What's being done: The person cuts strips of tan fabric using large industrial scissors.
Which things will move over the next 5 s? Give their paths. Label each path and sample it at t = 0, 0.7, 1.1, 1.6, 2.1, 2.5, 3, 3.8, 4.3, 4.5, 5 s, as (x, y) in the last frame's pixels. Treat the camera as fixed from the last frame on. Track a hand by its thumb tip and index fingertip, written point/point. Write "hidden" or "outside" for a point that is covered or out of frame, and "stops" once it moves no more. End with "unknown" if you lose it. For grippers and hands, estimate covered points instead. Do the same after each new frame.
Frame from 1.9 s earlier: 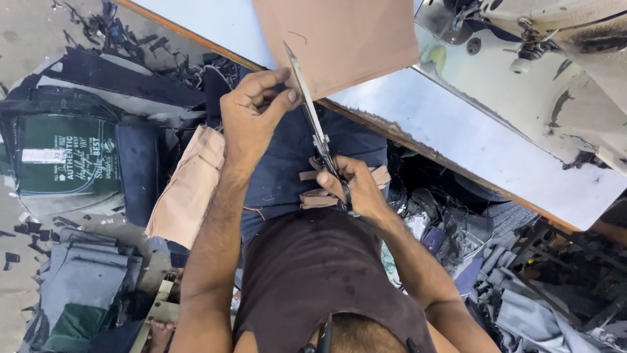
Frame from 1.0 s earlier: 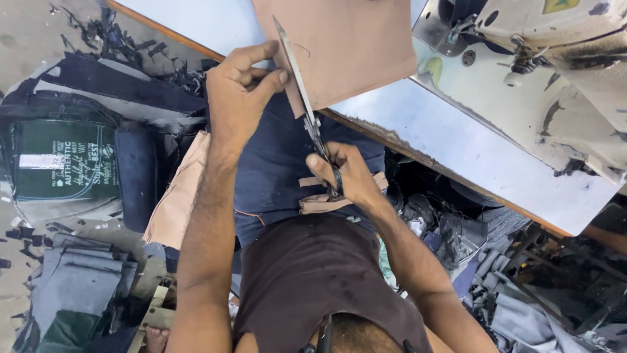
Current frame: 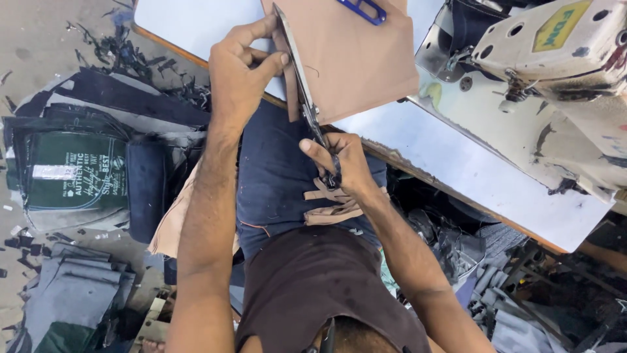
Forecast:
large metal scissors: (312, 116) (309, 101) (407, 139) (445, 163) (403, 159) (387, 190) (358, 163) (346, 158) (342, 136) (341, 135) (343, 121)
tan fabric sheet: (348, 53) (352, 51) (365, 94) (365, 94) (365, 94) (376, 75) (380, 68) (372, 58) (374, 41) stops
narrow tan fabric strip: (289, 78) (287, 81) (369, 197) (393, 205) (371, 212) hidden hidden hidden hidden hidden hidden
left hand: (283, 56)/(272, 17) (280, 61)/(270, 23) (343, 200)/(360, 188) (387, 187)/(400, 179) (349, 122)/(331, 91) (336, 103)/(337, 89) (336, 105)/(334, 87) (318, 84)/(311, 57) (322, 74)/(314, 44) (320, 73)/(311, 41) (320, 50)/(310, 14)
right hand: (305, 143)/(320, 165) (308, 127)/(325, 149) (401, 175)/(408, 185) (439, 192)/(431, 202) (401, 189)/(407, 205) (394, 226)/(391, 228) (362, 199)/(358, 198) (343, 182)/(347, 195) (338, 165)/(346, 181) (336, 164)/(348, 182) (343, 146)/(348, 167)

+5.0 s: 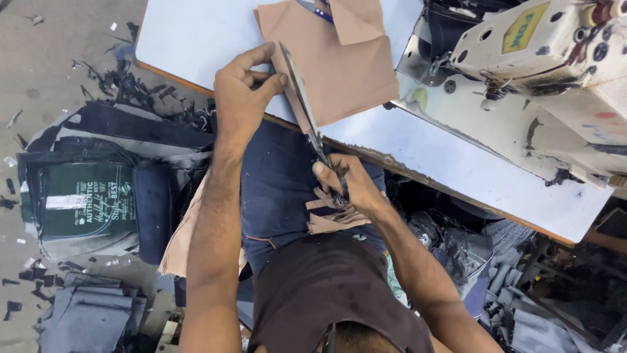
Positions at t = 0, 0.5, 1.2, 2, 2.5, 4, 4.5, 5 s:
large metal scissors: (315, 140) (310, 140) (309, 117) (346, 126) (442, 165) (359, 212) (327, 184) (323, 182)
tan fabric sheet: (331, 61) (327, 56) (336, 65) (352, 91) (352, 91) (331, 95) stops
narrow tan fabric strip: hidden hidden (287, 89) (281, 117) (380, 204) hidden hidden hidden
left hand: (283, 77)/(271, 46) (269, 54)/(259, 26) (279, 65)/(265, 31) (274, 127)/(269, 97) (391, 227)/(410, 219) (296, 132)/(294, 120) (299, 138)/(292, 119) (297, 137)/(290, 115)
right hand: (316, 165)/(326, 184) (306, 162)/(324, 181) (308, 145)/(325, 166) (349, 160)/(362, 173) (439, 194)/(438, 206) (373, 249)/(371, 249) (327, 214)/(325, 211) (319, 208)/(316, 207)

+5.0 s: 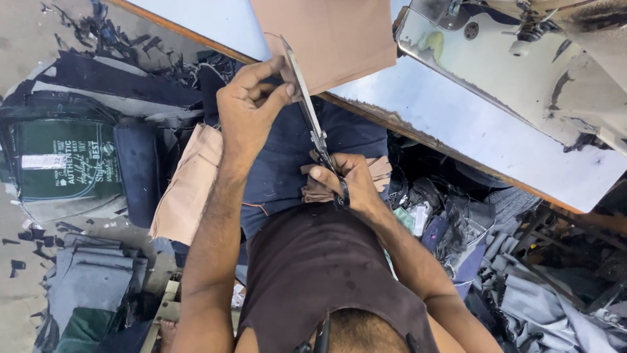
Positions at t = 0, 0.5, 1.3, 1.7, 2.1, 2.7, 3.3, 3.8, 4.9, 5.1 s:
large metal scissors: (319, 141) (313, 134) (305, 114) (295, 85) (293, 84) (295, 73) (447, 130) (415, 128) (354, 156) (344, 143)
tan fabric sheet: (331, 33) (323, 26) (314, 14) (318, 9) (319, 15) (322, 11) (361, 65) (361, 65) (350, 41) (349, 38)
narrow tan fabric strip: hidden hidden hidden (272, 47) (265, 41) (256, 44) (367, 178) (339, 199) stops
left hand: (291, 86)/(282, 60) (274, 55)/(261, 20) (253, 14)/outside (256, 14)/outside outside (242, 12)/outside (389, 185)/(405, 183) (320, 106)/(314, 94) (311, 85)/(311, 72) (310, 85)/(308, 69)
right hand: (315, 169)/(311, 169) (312, 162)/(315, 171) (303, 141)/(316, 159) (292, 118)/(308, 139) (294, 116)/(311, 142) (297, 107)/(318, 129) (437, 163)/(435, 174) (411, 163)/(416, 174) (364, 189)/(360, 191) (346, 179)/(347, 179)

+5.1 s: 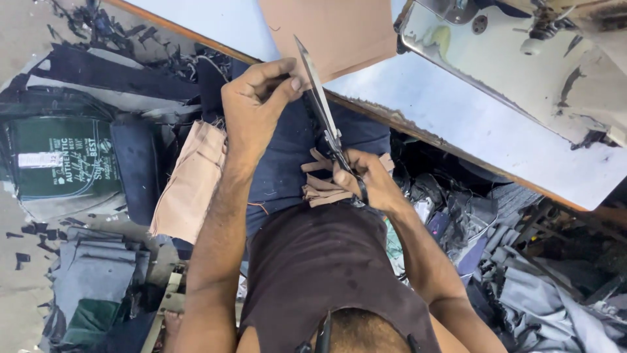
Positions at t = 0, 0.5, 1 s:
left hand: (295, 79)/(294, 62) (292, 78)/(290, 62) (282, 60)/(273, 34)
right hand: (334, 177)/(337, 176) (319, 169)/(319, 167) (317, 163)/(312, 162)

